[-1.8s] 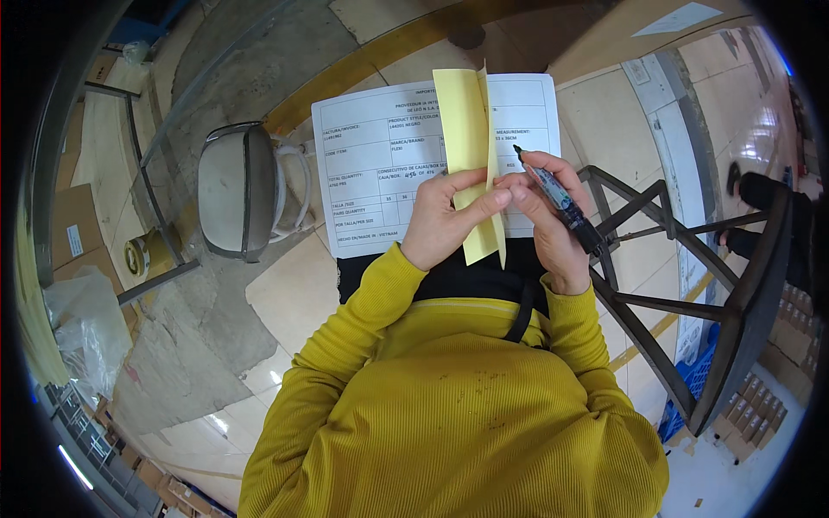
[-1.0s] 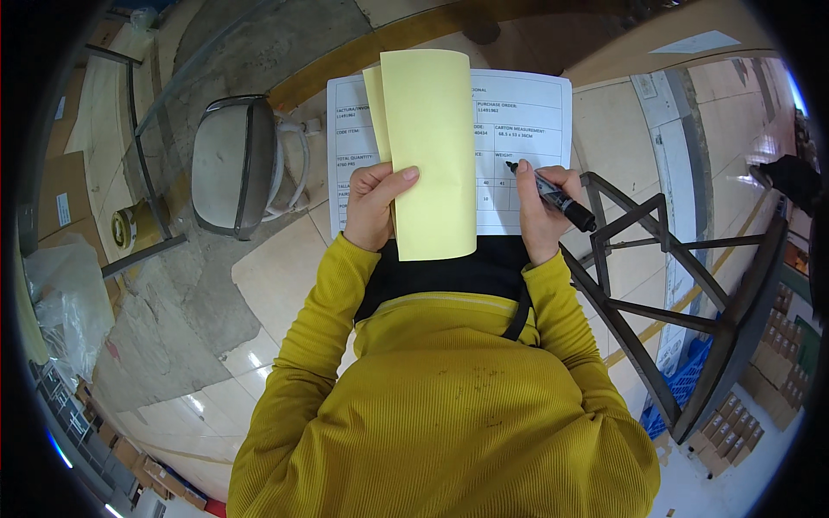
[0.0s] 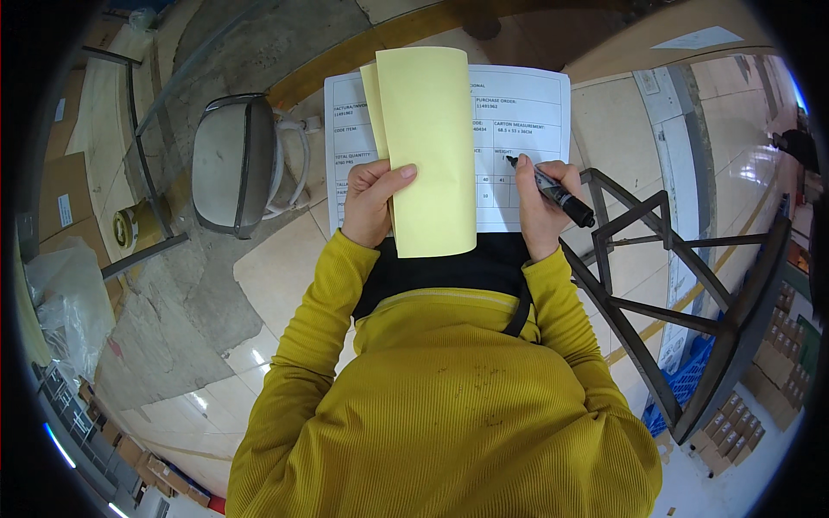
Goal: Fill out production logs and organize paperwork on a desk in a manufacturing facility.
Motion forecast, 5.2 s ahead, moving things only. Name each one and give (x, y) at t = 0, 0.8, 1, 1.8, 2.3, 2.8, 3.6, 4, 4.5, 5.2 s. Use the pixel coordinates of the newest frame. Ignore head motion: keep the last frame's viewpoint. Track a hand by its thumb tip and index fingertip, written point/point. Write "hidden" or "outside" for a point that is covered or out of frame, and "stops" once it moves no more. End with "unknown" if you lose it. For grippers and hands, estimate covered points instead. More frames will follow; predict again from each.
black marker pen: (554, 192) (560, 194) (560, 195) (611, 201) (593, 187) (579, 173) (564, 177) (597, 183) (543, 204) (565, 205)
right hand: (522, 161)/(539, 176) (529, 164)/(544, 176) (529, 164)/(544, 176) (602, 171)/(608, 163) (587, 163)/(595, 159) (573, 159)/(584, 145) (554, 164)/(574, 152) (572, 163)/(588, 150) (493, 192)/(528, 157) (520, 196)/(539, 167)

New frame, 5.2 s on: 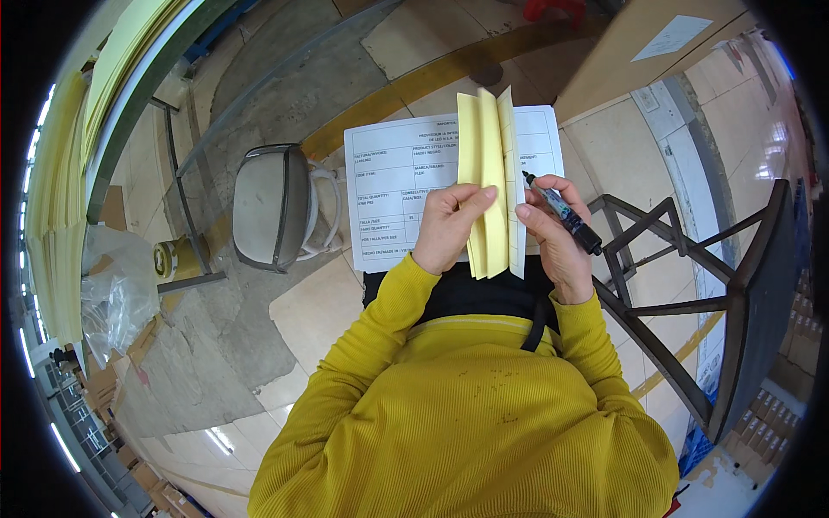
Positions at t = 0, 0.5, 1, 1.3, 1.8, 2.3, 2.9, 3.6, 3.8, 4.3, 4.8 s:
black marker pen: (563, 214) (594, 216) (541, 220) (539, 218) (543, 218) (549, 219) (550, 218) (597, 211) stops
left hand: (494, 192)/(500, 195) (418, 195)/(437, 187) (405, 209)/(431, 190) (405, 208)/(431, 190) (406, 209)/(432, 191) (407, 208)/(432, 190) (406, 209)/(433, 189) (474, 214)/(471, 210) (485, 199)/(473, 160) (492, 208)/(503, 186) (493, 209)/(504, 185)
right hand: (522, 211)/(537, 184) (565, 190)/(575, 193) (515, 199)/(533, 207) (512, 199)/(529, 205) (516, 198)/(534, 205) (522, 197)/(538, 206) (525, 196)/(540, 204) (581, 184)/(592, 171) (582, 184)/(591, 172) (578, 186)/(582, 176) (578, 187)/(583, 178)

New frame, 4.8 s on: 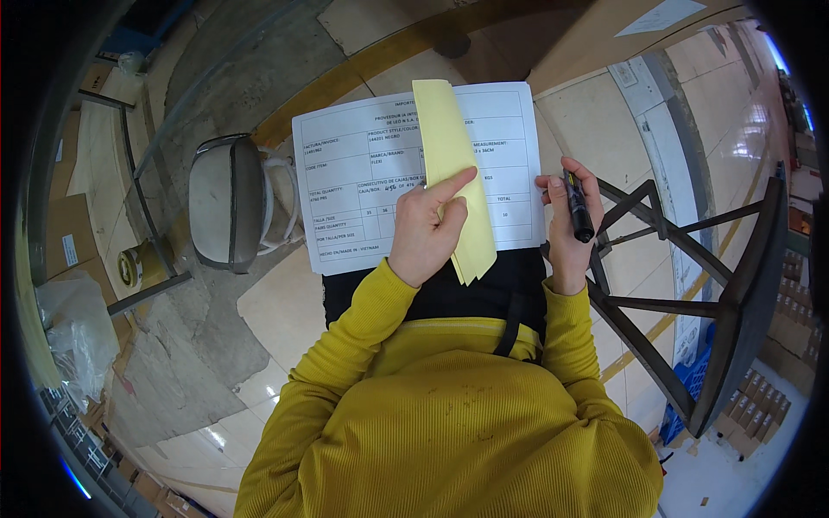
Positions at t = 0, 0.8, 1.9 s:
black marker pen: (578, 205) (548, 214) (525, 211)
left hand: (459, 202)/(471, 175) (482, 192)/(473, 173) (341, 189)/(360, 183)
right hand: (556, 177)/(562, 165) (517, 197)/(519, 173) (491, 185)/(515, 194)

